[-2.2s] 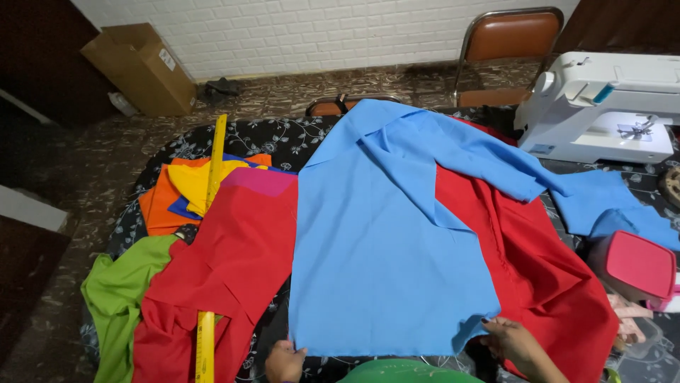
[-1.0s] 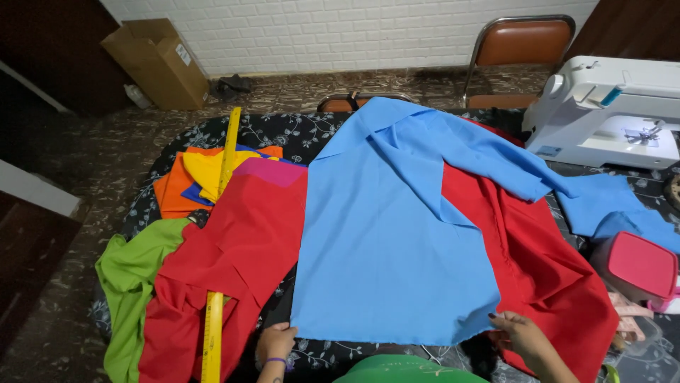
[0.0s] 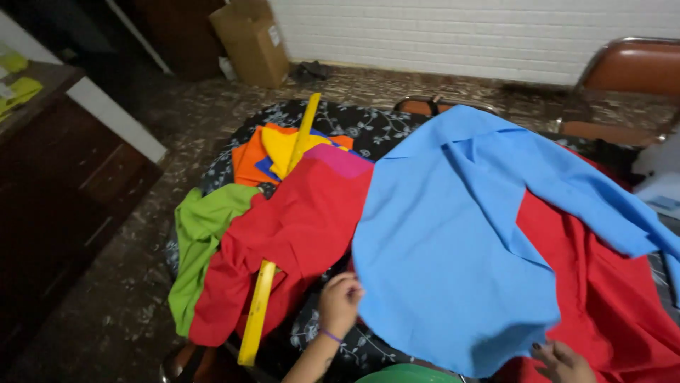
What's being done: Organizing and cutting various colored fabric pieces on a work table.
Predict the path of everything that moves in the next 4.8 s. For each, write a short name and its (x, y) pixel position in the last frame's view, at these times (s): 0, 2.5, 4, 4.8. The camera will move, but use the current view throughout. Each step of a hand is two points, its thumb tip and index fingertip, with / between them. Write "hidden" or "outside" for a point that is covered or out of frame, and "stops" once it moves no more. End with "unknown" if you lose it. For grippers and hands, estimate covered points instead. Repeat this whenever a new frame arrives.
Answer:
large light blue fabric: (457, 218) (407, 153) stops
rectangular magenta fabric piece: (340, 162) (327, 94) (363, 274) (350, 288)
irregular magenta fabric piece: hidden (320, 101) (359, 277) (344, 294)
left hand: (367, 289)/(360, 292) (323, 106)/(323, 104) (355, 248)/(357, 257) (353, 267)/(354, 263)

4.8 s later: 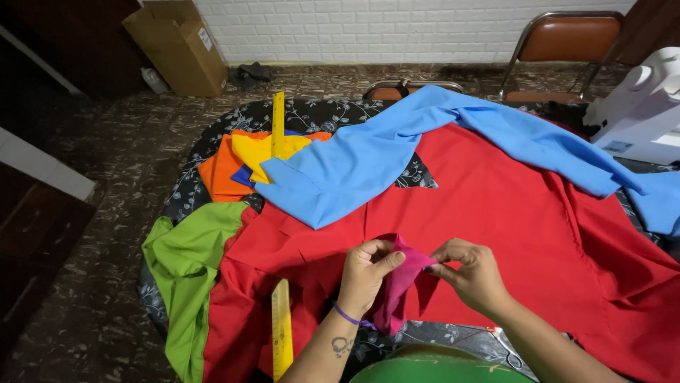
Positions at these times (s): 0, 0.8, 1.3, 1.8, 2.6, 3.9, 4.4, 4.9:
rectangular magenta fabric piece: (402, 279) (405, 281) (421, 273) (498, 267) (465, 289) (499, 225) (492, 209) (470, 258)
irregular magenta fabric piece: (392, 287) (395, 290) (397, 283) (271, 236) (276, 255) stops
left hand: (408, 254)/(404, 250) (425, 275)/(422, 273) (399, 257)/(397, 256) (191, 204)/(195, 207) (431, 275)/(451, 228) (375, 152)/(390, 151) (369, 231)/(384, 230) (378, 304)/(386, 302)
right hand: (427, 268)/(429, 267) (430, 279)/(434, 278) (454, 258)/(458, 258) (566, 225)/(572, 226) (478, 266)/(476, 257) (672, 192)/(655, 183) (666, 265)/(641, 240) (605, 327)/(574, 307)

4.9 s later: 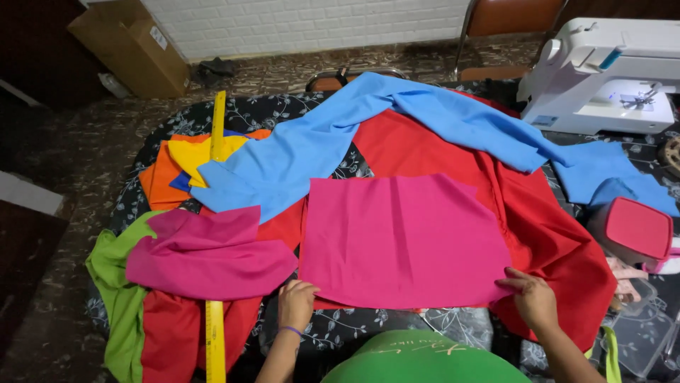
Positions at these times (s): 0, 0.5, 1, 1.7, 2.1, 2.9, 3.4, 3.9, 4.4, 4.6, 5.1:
rectangular magenta fabric piece: (398, 242) (403, 240) (402, 243) (407, 246) (408, 245) (408, 236) (405, 236) (407, 241) (413, 244) (412, 244) (401, 239)
left hand: (311, 293)/(320, 291) (309, 302)/(318, 300) (305, 302)/(308, 292) (309, 300)/(303, 294) (312, 298)/(305, 293) (308, 269)/(302, 265) (311, 284)/(299, 280) (311, 290)/(302, 286) (311, 290)/(304, 288) (308, 291)/(302, 291) (309, 291)/(298, 282)
right hand: (522, 295)/(496, 279) (526, 292)/(509, 281) (507, 294)/(517, 281) (506, 253)/(516, 250) (488, 207)/(488, 196) (496, 190)/(489, 177) (522, 283)/(525, 277) (515, 289)/(522, 297) (515, 294)/(522, 302) (514, 295)/(521, 303) (491, 293)/(494, 295)

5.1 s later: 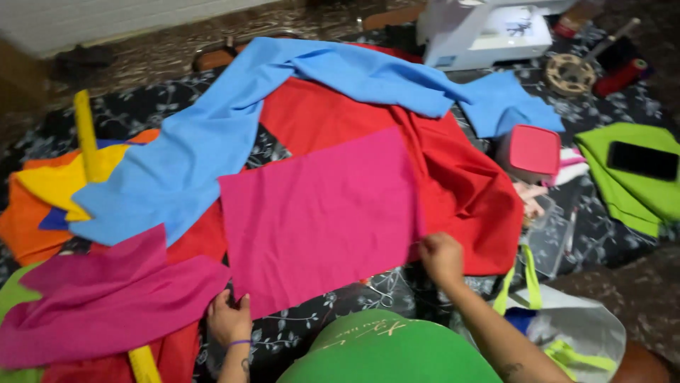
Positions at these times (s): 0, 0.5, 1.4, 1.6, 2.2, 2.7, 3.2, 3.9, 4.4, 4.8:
rectangular magenta fabric piece: (322, 218) (299, 229) (291, 227) (284, 228) (279, 230) stops
large red fabric: (423, 165) (399, 174) (400, 179) (400, 178) (392, 180) stops
metal scissors: (366, 293) (366, 293) (366, 293) (366, 293) (366, 293) (374, 295) (385, 305) (397, 297) (434, 315) (447, 302)
left hand: (246, 295)/(231, 289) (342, 274)/(341, 259) (349, 269)/(354, 261) (304, 268)/(304, 255) (343, 297)/(343, 283) (347, 299)/(349, 285) (364, 308)/(371, 272) (400, 276)/(408, 278) (399, 301)/(395, 259) (380, 267)/(373, 258)
right hand: (419, 244)/(422, 245) (441, 247)/(447, 239) (407, 261)/(406, 259) (401, 270)/(402, 266) (376, 310)/(372, 299) (394, 310)/(395, 299) (384, 316)/(385, 326) (414, 326)/(401, 297) (450, 346)/(429, 326) (445, 337)/(438, 321)

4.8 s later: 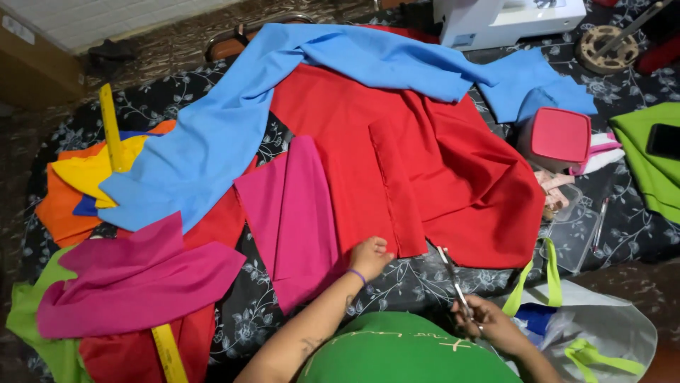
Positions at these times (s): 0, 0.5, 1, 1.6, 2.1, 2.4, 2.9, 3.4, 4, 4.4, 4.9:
metal scissors: (459, 293) (438, 297) (438, 297) (420, 276) (418, 275) (417, 273) (419, 276) (422, 277) (415, 261) (416, 262) (411, 254)
left hand: (393, 255)/(387, 246) (416, 241)/(401, 241) (411, 245)/(404, 243) (403, 256)/(395, 245) (403, 257)/(396, 244) (404, 257)/(398, 234) (403, 256)/(391, 241) (403, 257)/(389, 248) stops
right hand: (458, 328)/(452, 312) (438, 324)/(435, 316) (439, 327)/(434, 316) (417, 301)/(415, 297) (415, 297)/(415, 294) (416, 298)/(418, 298) (417, 301)/(420, 302) (421, 301)/(424, 302) (414, 282)/(415, 282) (420, 285)/(417, 283) (413, 276)/(412, 271)

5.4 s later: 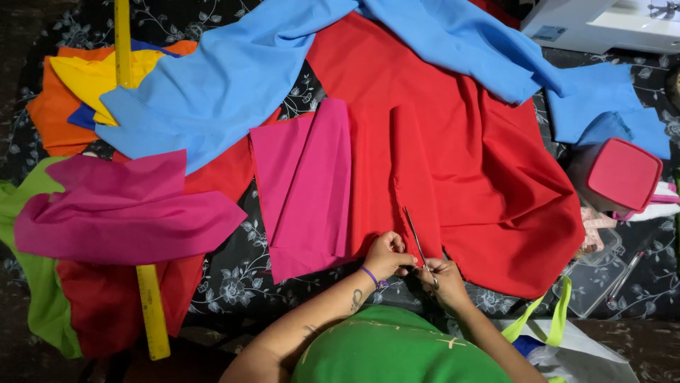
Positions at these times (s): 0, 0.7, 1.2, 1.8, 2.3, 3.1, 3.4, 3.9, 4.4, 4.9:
metal scissors: (421, 250) (419, 240) (420, 233) (418, 223) (418, 222) (418, 221) (420, 217) (420, 204) (417, 200) (415, 193)
left hand: (418, 262)/(401, 245) (418, 259)/(399, 241) (421, 263)/(402, 243) (424, 265)/(404, 245) (424, 265)/(405, 245) (370, 182)/(372, 176) (398, 175)/(391, 172) (402, 161)/(405, 143) (407, 169)/(404, 141) (407, 169)/(404, 139)
right hand: (414, 271)/(414, 265) (412, 262)/(415, 257) (410, 251)/(414, 250) (408, 242)/(413, 242) (406, 240)/(410, 236) (412, 237)/(421, 243) (415, 236)/(419, 240) (414, 225)/(416, 229) (409, 217)/(411, 219) (408, 212)/(410, 212)

